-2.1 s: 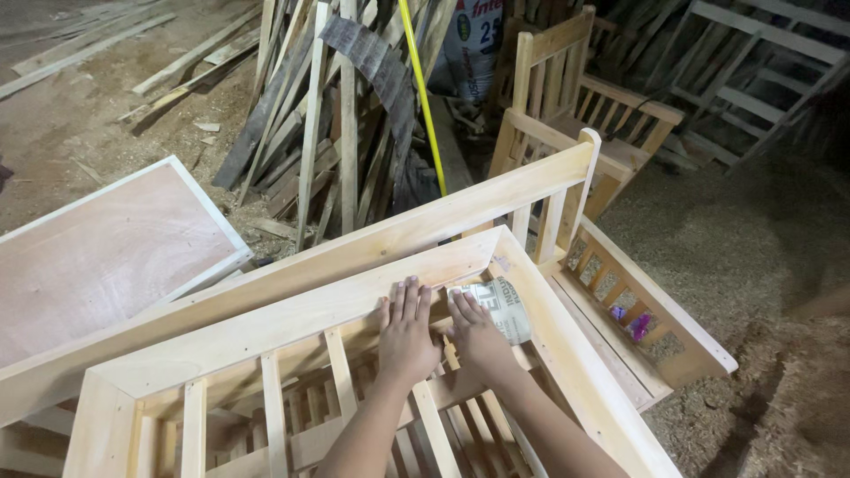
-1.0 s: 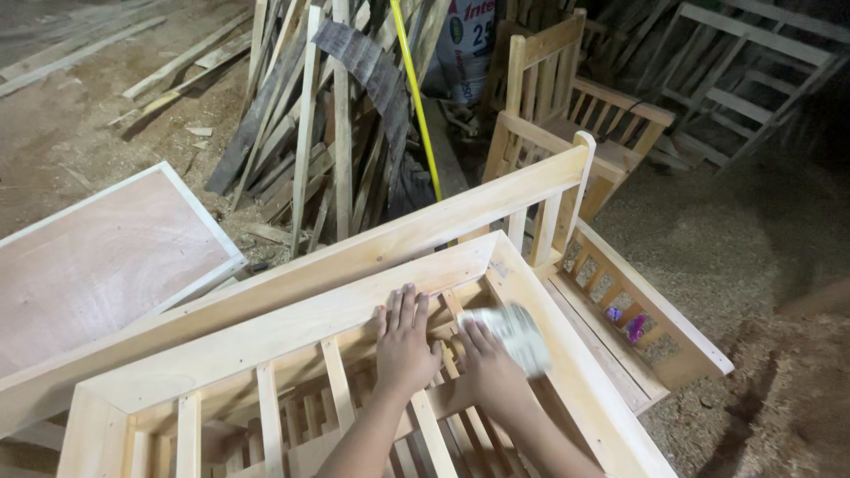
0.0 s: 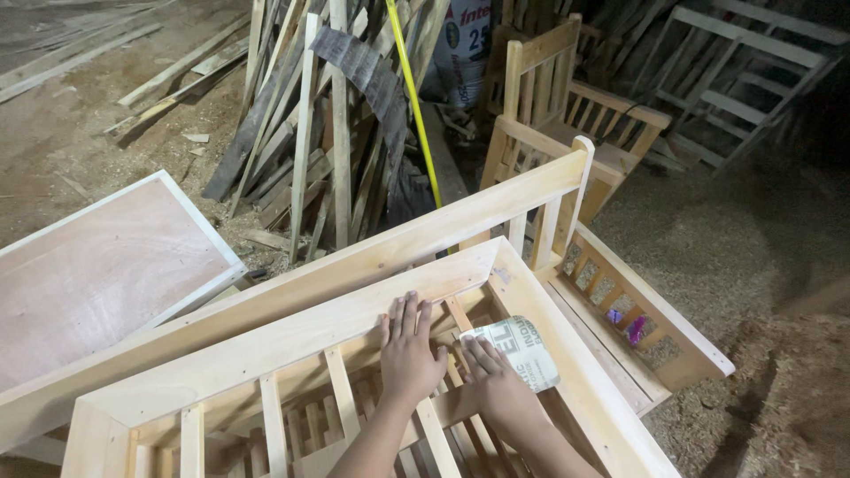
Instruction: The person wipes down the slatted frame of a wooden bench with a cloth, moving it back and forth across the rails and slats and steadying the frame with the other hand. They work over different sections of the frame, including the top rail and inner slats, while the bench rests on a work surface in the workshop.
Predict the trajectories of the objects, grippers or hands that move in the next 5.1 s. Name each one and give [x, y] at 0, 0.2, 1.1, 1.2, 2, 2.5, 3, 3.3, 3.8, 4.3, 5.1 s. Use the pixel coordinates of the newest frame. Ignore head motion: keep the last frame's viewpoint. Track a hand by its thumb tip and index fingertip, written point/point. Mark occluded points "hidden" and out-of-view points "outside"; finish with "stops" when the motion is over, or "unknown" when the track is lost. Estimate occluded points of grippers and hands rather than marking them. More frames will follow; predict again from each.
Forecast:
printed sandpaper sheet (wiping cloth): [515, 352] [493, 312] [540, 391] [522, 363] [505, 333] [505, 375] [456, 279] [490, 334] [460, 304] [446, 290] [453, 348]
left hand: [441, 348]/[425, 300] [434, 355]/[426, 302] [439, 341]/[423, 299] [439, 340]/[423, 298] [436, 338]/[425, 297] [501, 377]/[494, 316] [489, 299]/[469, 268] [510, 334]/[491, 307] [489, 320]/[466, 300] [475, 294]/[452, 273] [487, 348]/[456, 322]
right hand: [465, 375]/[462, 339] [447, 333]/[445, 306] [494, 415]/[488, 379] [478, 391]/[469, 355] [468, 356]/[459, 328] [538, 381]/[521, 368] [534, 351]/[530, 316] [545, 360]/[530, 316] [536, 351]/[513, 314] [524, 350]/[502, 312] [514, 350]/[503, 307]

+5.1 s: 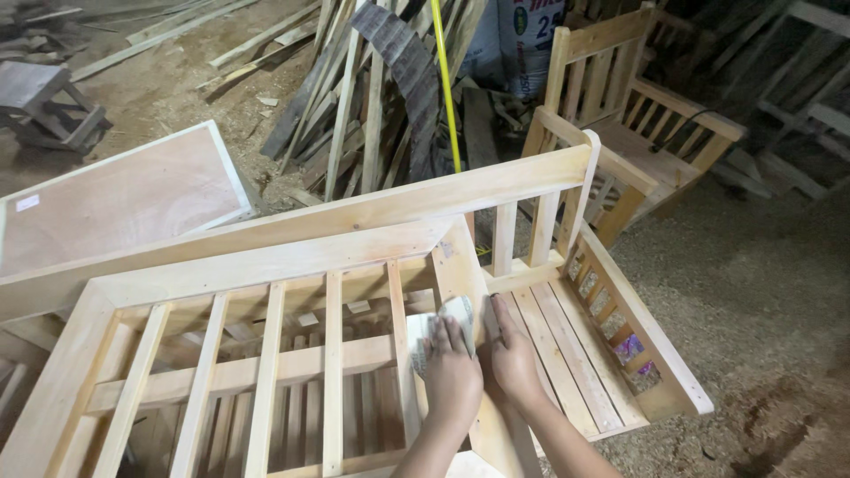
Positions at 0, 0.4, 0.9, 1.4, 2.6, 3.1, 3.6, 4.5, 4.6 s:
printed sandpaper sheet (wiping cloth): [438, 329] [438, 322] [435, 291] [434, 300] [431, 356] [429, 336] [430, 350] [430, 299] [432, 322]
left hand: [471, 337]/[447, 306] [467, 325]/[450, 299] [468, 291]/[455, 265] [467, 312]/[450, 289] [466, 372]/[442, 344] [468, 364]/[445, 339] [461, 364]/[446, 337] [468, 301]/[443, 272] [480, 325]/[451, 295]

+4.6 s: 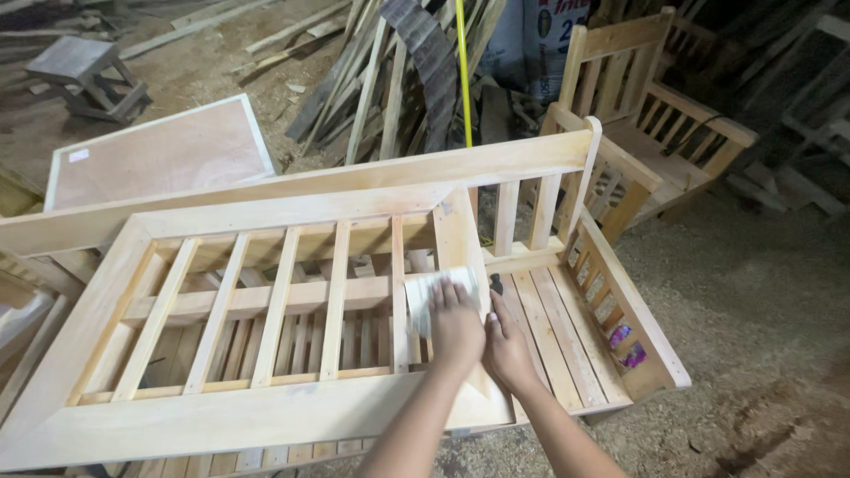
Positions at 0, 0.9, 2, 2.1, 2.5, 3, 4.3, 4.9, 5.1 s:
printed sandpaper sheet (wiping cloth): [437, 295] [396, 345] [421, 342] [415, 354] [404, 362] [360, 342] [215, 379] [200, 383] [376, 352]
left hand: [483, 301]/[457, 271] [431, 370]/[440, 351] [454, 370]/[450, 348] [455, 364]/[447, 338] [432, 388]/[436, 357] [403, 354]/[400, 334] [267, 369]/[280, 350] [246, 365]/[252, 356] [404, 362]/[406, 353]
right hand: [492, 313]/[489, 291] [490, 302]/[493, 279] [500, 304]/[501, 279] [499, 302]/[500, 279] [499, 301]/[500, 275] [421, 354]/[427, 325] [459, 348]/[443, 315] [430, 356]/[415, 329] [436, 360]/[424, 338]

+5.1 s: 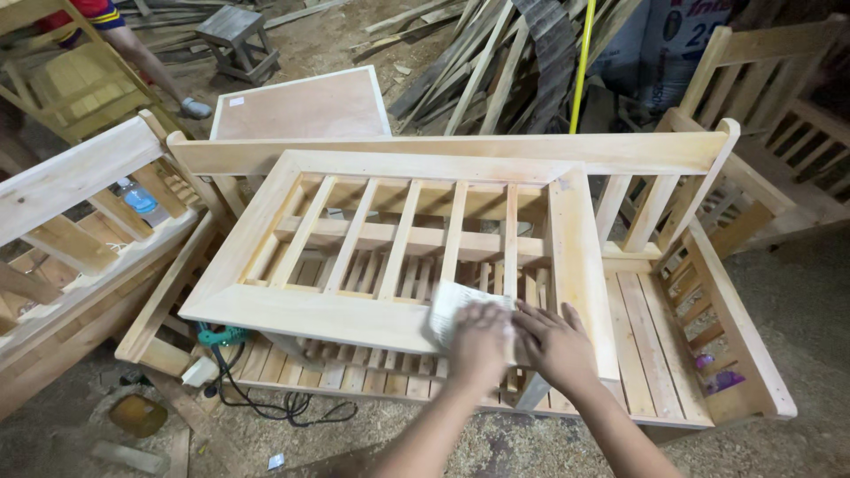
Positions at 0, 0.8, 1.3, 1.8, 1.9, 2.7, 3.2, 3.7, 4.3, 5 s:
printed sandpaper sheet (wiping cloth): [467, 313] [459, 274] [458, 259] [332, 300] [276, 298] [371, 300] [348, 293] [428, 306] [275, 299] [295, 262]
slatted wooden frame with mitred border: [401, 240] [417, 248] [422, 251] [427, 246] [427, 246] [422, 245] [416, 245] [409, 245] [398, 243] [398, 243]
left hand: [493, 328]/[495, 321] [496, 274]/[491, 260] [464, 259]/[470, 258] [346, 323]/[367, 314] [316, 303]/[328, 288] [385, 315]/[393, 305] [358, 310]/[375, 301] [443, 346]/[452, 337] [310, 304]/[310, 285] [326, 271]/[330, 258]
right hand: [525, 332]/[516, 310] [549, 350]/[548, 332] [561, 342]/[566, 333] [509, 334]/[511, 317] [504, 335]/[511, 312] [456, 323]/[458, 292] [460, 322]/[463, 298] [479, 309]/[486, 290] [371, 338]/[392, 295] [328, 319]/[341, 286]

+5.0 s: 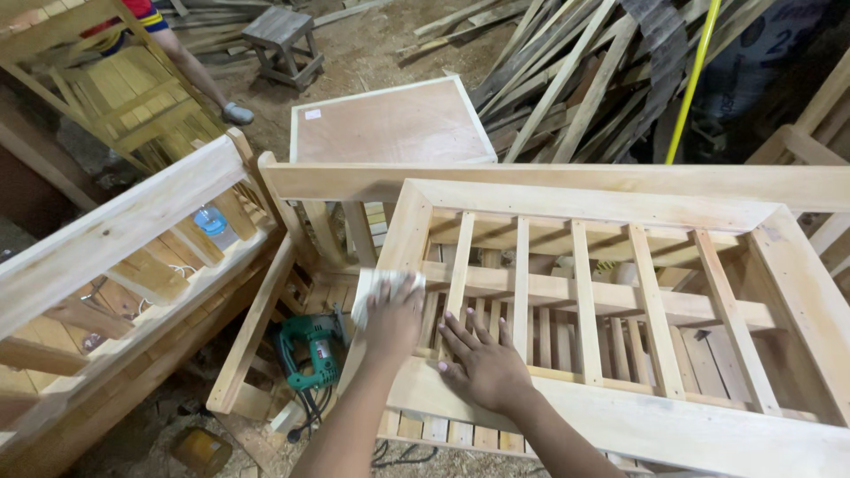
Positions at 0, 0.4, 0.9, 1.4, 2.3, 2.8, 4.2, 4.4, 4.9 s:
printed sandpaper sheet (wiping cloth): [385, 292] [369, 321] [366, 324] [386, 298] [385, 295] [373, 301] [381, 286] [370, 305] [363, 312]
left hand: [421, 303]/[421, 287] [405, 334]/[402, 307] [405, 344]/[398, 319] [414, 317]/[409, 297] [415, 308]/[413, 282] [414, 311]/[411, 287] [404, 313]/[403, 290] [403, 320]/[405, 297] [399, 326]/[397, 303]
right hand: [440, 365]/[445, 324] [431, 374]/[434, 330] [424, 373]/[427, 329] [439, 367]/[443, 325] [446, 370]/[449, 333] [433, 347]/[442, 304] [468, 319]/[469, 285] [469, 322]/[468, 286] [461, 325]/[464, 289]

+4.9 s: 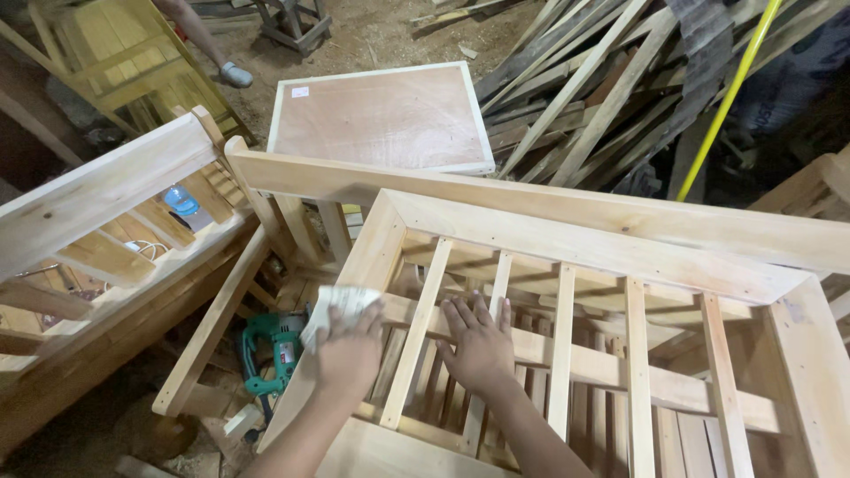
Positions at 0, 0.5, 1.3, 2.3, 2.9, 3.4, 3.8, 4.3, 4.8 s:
printed sandpaper sheet (wiping cloth): [340, 312] [370, 275] [391, 251] [389, 259] [371, 293] [363, 320] [383, 242] [416, 230] [420, 231]
left hand: [376, 331]/[378, 305] [395, 305]/[400, 286] [419, 274]/[418, 255] [422, 281]/[424, 263] [405, 301]/[411, 288] [398, 344]/[405, 318] [423, 246]/[417, 222] [441, 256]/[454, 256] [452, 264]/[446, 259]
right hand: [441, 340]/[449, 300] [449, 345]/[462, 303] [453, 349]/[472, 310] [458, 348]/[478, 309] [456, 351]/[478, 313] [460, 345]/[482, 310] [459, 348]/[481, 313] [601, 318]/[616, 292] [605, 314]/[636, 292]

